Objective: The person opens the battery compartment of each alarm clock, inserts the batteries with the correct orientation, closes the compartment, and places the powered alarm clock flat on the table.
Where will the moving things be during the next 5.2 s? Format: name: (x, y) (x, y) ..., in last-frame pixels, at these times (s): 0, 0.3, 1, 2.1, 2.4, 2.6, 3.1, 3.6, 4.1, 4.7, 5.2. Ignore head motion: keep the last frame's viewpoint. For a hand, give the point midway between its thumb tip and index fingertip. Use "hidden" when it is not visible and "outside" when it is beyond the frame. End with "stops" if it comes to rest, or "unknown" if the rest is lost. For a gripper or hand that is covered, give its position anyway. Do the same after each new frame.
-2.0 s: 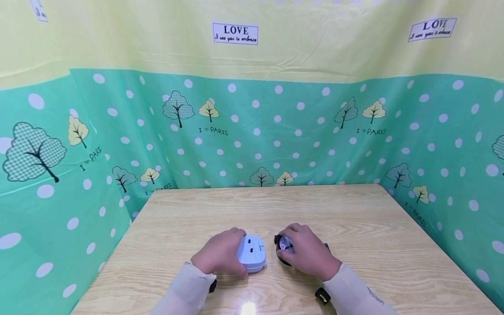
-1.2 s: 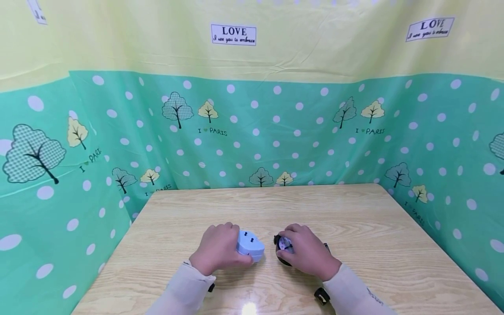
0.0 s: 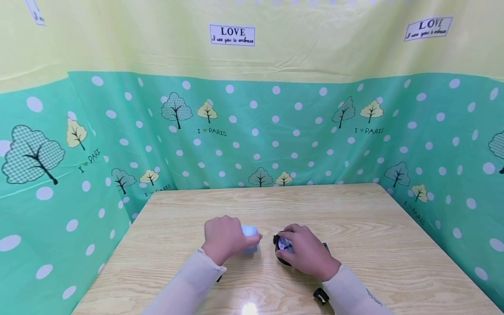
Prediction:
left hand: (244, 241) (245, 240) (246, 235) (246, 234) (246, 233) (248, 227) (263, 228) (276, 246) (278, 250) stops
right hand: (275, 246) (274, 246) (275, 246) (275, 246) (275, 244) (276, 241) (287, 234) (294, 238) (292, 241) (292, 239) (294, 236)

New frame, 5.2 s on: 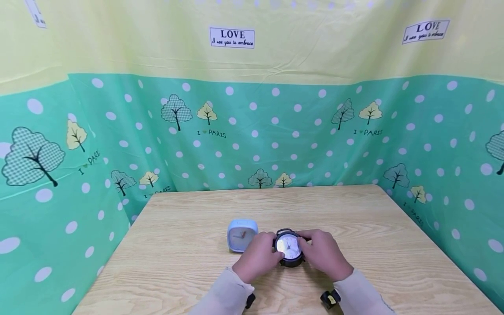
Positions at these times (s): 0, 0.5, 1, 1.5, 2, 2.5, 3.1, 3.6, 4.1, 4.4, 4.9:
black twin-bell alarm clock with white back: (288, 248) (288, 247) (290, 245) (291, 245) (291, 249) (289, 256) (290, 259) stops
left hand: (280, 251) (278, 249) (278, 238) (281, 236) (282, 244) (278, 249) (276, 261) (276, 268) (280, 264) (285, 264) (285, 269)
right hand: (294, 237) (294, 236) (296, 234) (292, 243) (287, 256) (284, 265) (299, 248) (300, 254) (298, 263) stops

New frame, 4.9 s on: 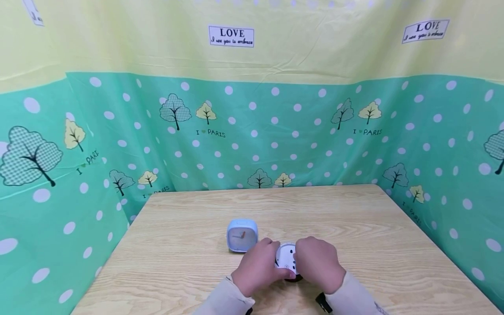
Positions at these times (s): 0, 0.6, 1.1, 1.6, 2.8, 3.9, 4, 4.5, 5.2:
right hand: (298, 262) (298, 260) (299, 259) (300, 259) (308, 251) (314, 249) stops

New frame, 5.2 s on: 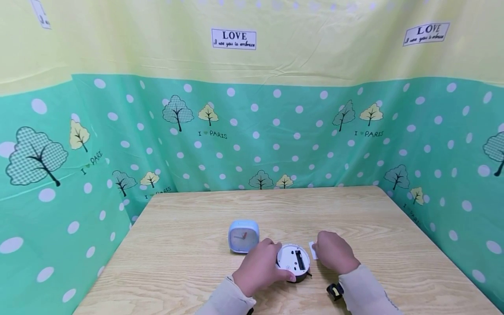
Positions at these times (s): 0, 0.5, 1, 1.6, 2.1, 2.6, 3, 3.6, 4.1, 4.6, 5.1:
black AA battery: hidden hidden hidden hidden (325, 246) (325, 245) (325, 239) (328, 234) (320, 227) (312, 227) (303, 238)
right hand: (316, 253) (316, 254) (317, 250) (324, 249) (325, 253) (326, 254) (326, 248) (322, 236) (317, 228) (313, 228) (299, 237)

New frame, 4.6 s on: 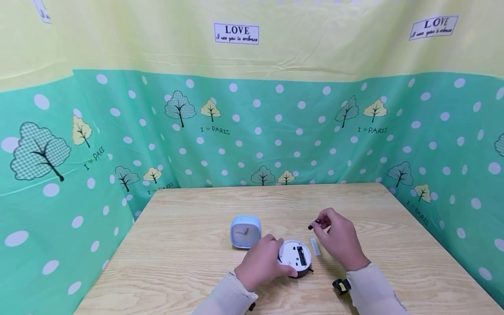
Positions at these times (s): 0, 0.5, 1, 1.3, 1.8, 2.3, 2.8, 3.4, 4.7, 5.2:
black AA battery: (314, 224) (305, 234) (303, 242) (303, 247) (303, 250) (302, 252) stops
right hand: (315, 224) (301, 234) (297, 246) (297, 251) (298, 255) (299, 256) (297, 258) (294, 251) (294, 253) (294, 255)

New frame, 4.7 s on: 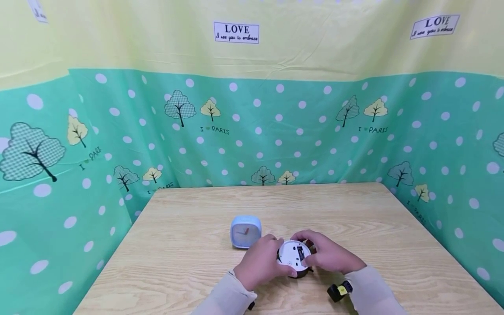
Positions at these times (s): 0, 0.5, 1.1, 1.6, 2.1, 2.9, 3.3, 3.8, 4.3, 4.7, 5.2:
small white battery cover: (317, 250) (317, 250) (317, 250) (317, 250) (317, 248) (317, 246) (317, 246) (314, 247) (311, 248) (307, 253) (304, 255)
right hand: (294, 254) (295, 255) (295, 255) (307, 238) (318, 249) (320, 252) (322, 251) (320, 250) (317, 251) (311, 256) (306, 257)

